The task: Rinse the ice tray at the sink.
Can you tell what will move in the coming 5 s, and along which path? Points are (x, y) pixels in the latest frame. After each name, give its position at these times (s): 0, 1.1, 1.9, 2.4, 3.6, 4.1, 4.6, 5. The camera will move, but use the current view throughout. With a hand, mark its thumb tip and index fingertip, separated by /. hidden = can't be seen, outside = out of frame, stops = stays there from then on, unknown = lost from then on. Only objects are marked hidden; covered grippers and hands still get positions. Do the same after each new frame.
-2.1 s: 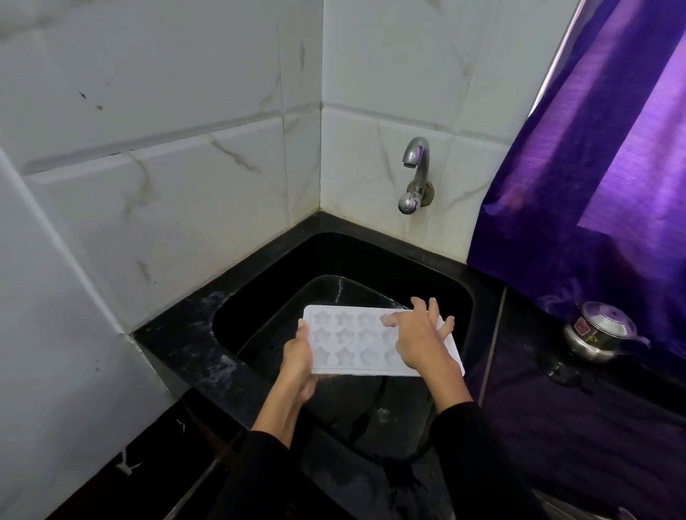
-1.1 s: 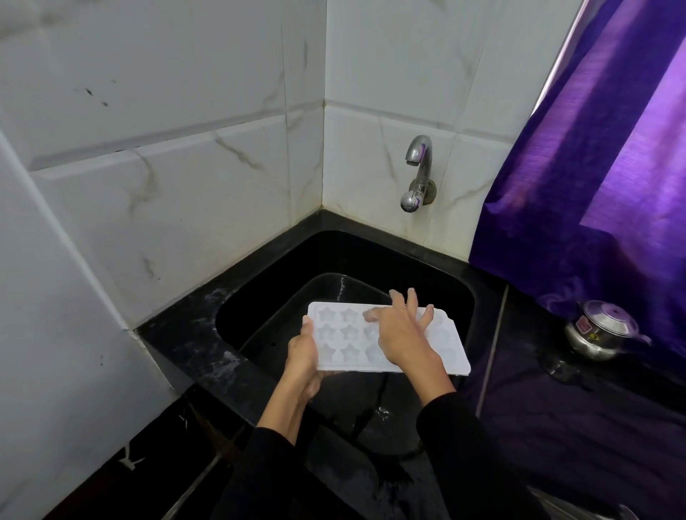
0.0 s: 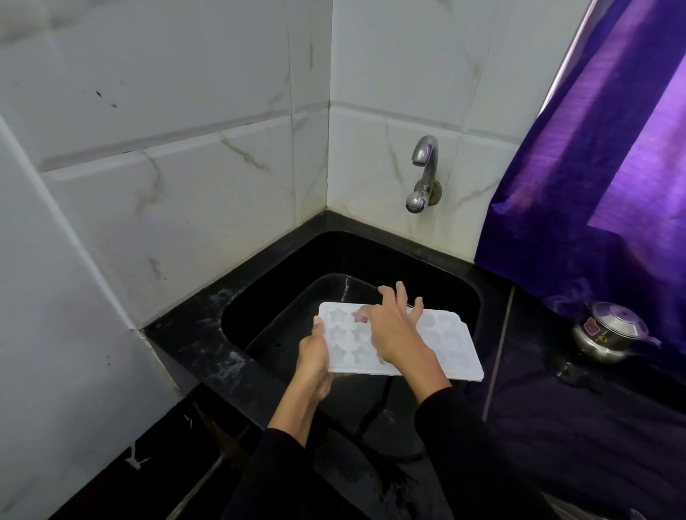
white ice tray: (398, 341) (396, 338) (396, 341) (387, 339) (383, 333) stops
left hand: (318, 319)/(342, 328) (316, 315)/(341, 326) (316, 318)/(337, 327) (309, 318)/(334, 329) stops
right hand: (382, 337)/(356, 313) (359, 335)/(329, 305) (360, 329)/(334, 312) (407, 300)/(373, 285) (456, 350)/(426, 341) (455, 346)/(430, 331) (449, 347)/(432, 327) (454, 347)/(434, 317)

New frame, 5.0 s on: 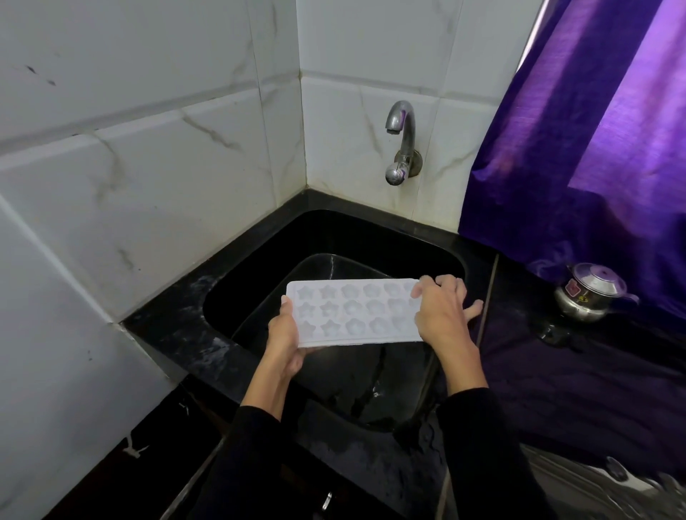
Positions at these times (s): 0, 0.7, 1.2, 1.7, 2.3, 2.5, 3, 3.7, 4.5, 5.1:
right hand: (436, 318)/(417, 290) (421, 332)/(393, 319) (415, 319)/(400, 315) (424, 328)/(393, 305) (422, 326)/(390, 302) (407, 323)/(379, 296) (405, 326)/(371, 300) (407, 326)/(373, 303) (401, 320)/(370, 297) (389, 327)/(350, 303)

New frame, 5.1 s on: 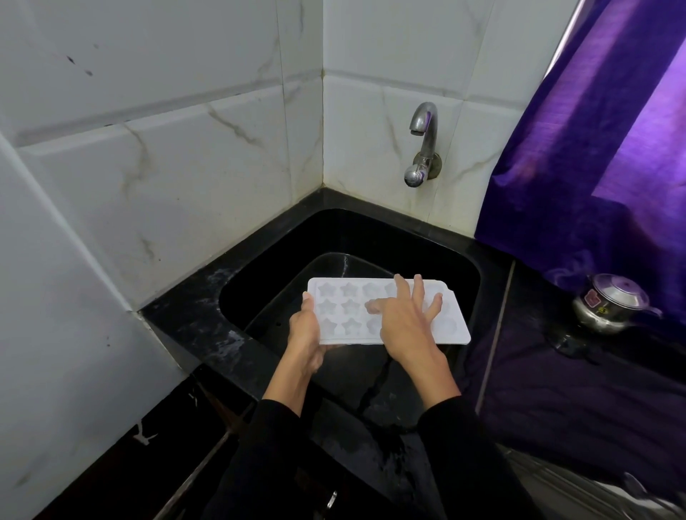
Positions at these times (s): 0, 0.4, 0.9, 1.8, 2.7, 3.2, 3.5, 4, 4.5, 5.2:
right hand: (405, 328)/(367, 302) (406, 329)/(370, 303) (406, 330)/(370, 301) (395, 322)/(359, 295) (373, 320)/(346, 302) (365, 316)/(341, 292) (341, 323)/(322, 302) (335, 328)/(321, 305) (442, 319)/(403, 286) (453, 332)/(433, 319)

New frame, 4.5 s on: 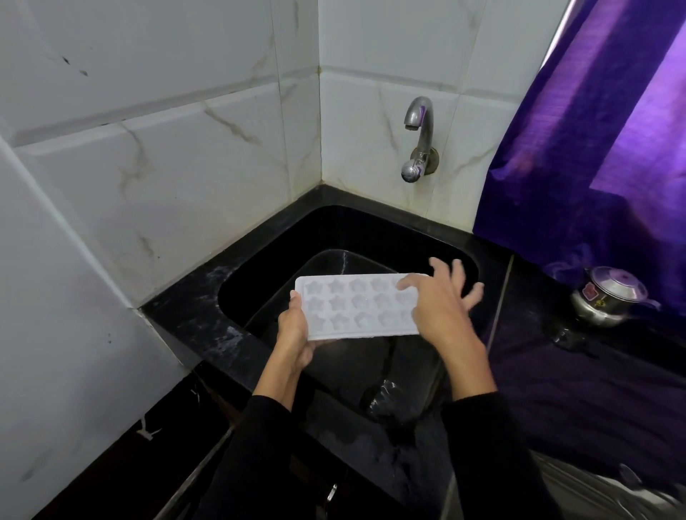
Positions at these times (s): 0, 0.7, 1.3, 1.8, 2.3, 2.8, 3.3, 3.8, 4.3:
white ice tray: (374, 306) (371, 302) (373, 301) (378, 301) (378, 296) (384, 295) stops
left hand: (295, 291)/(321, 300) (296, 290)/(319, 296) (299, 289)/(323, 295) (306, 288)/(331, 295) (307, 282)/(331, 289) stops
right hand: (436, 313)/(398, 281) (449, 326)/(429, 314) (465, 336)/(429, 306) (464, 340)/(429, 309) (466, 337)/(429, 306) (450, 328)/(417, 304) (440, 326)/(420, 313) (442, 328)/(417, 312) (442, 325)/(417, 304)

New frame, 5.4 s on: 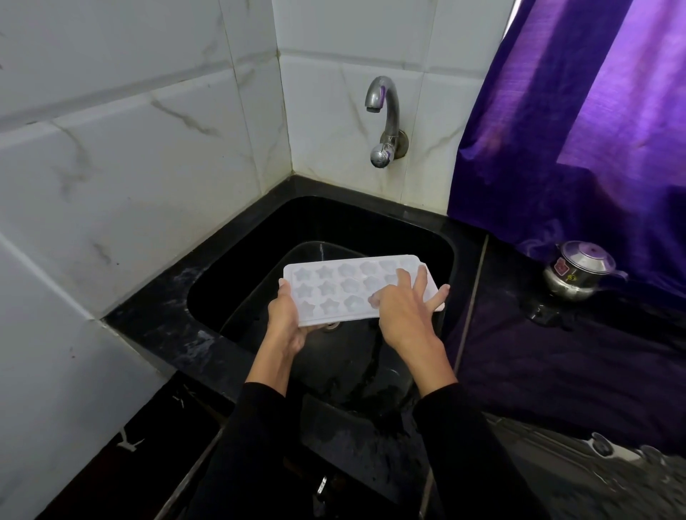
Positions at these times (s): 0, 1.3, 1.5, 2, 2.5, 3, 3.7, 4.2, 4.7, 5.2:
right hand: (399, 314)/(377, 303) (393, 324)/(353, 299) (393, 322)/(353, 299) (392, 324)/(351, 295) (393, 321)/(351, 296) (392, 315)/(357, 293) (368, 320)/(334, 301) (368, 323)/(333, 301) (344, 316)/(316, 299) (334, 318)/(307, 301)

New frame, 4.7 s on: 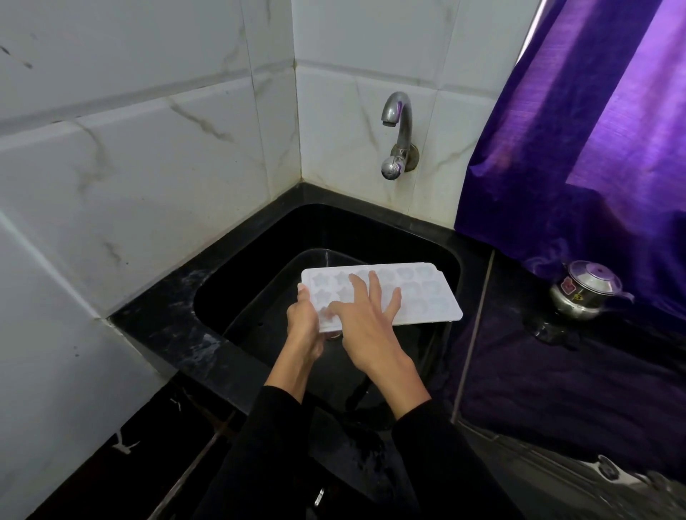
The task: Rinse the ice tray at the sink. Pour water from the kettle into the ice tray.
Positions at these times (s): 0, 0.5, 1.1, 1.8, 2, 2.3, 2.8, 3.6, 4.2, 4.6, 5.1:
white ice tray: (378, 296) (377, 292) (374, 297) (384, 292) (378, 296) (373, 284) (364, 293) (432, 290) (559, 382) (565, 398) (569, 401)
left hand: (302, 285)/(327, 294) (300, 283)/(326, 292) (300, 284)/(327, 294) (331, 310)/(334, 327) (334, 308)/(332, 325) (340, 308)/(338, 321) (336, 304)/(347, 317) (376, 288)/(359, 301) (478, 349)/(474, 343) (482, 366)/(490, 372) (579, 320)/(551, 301)
right hand: (353, 326)/(324, 308) (342, 327)/(316, 309) (440, 292)/(435, 301) (421, 269)/(421, 264) (401, 276)/(403, 270) (390, 277)/(392, 268) (383, 280)/(388, 274) (492, 295)/(499, 292) (646, 421)/(636, 420) (642, 430)/(643, 434) (642, 296)/(658, 299)

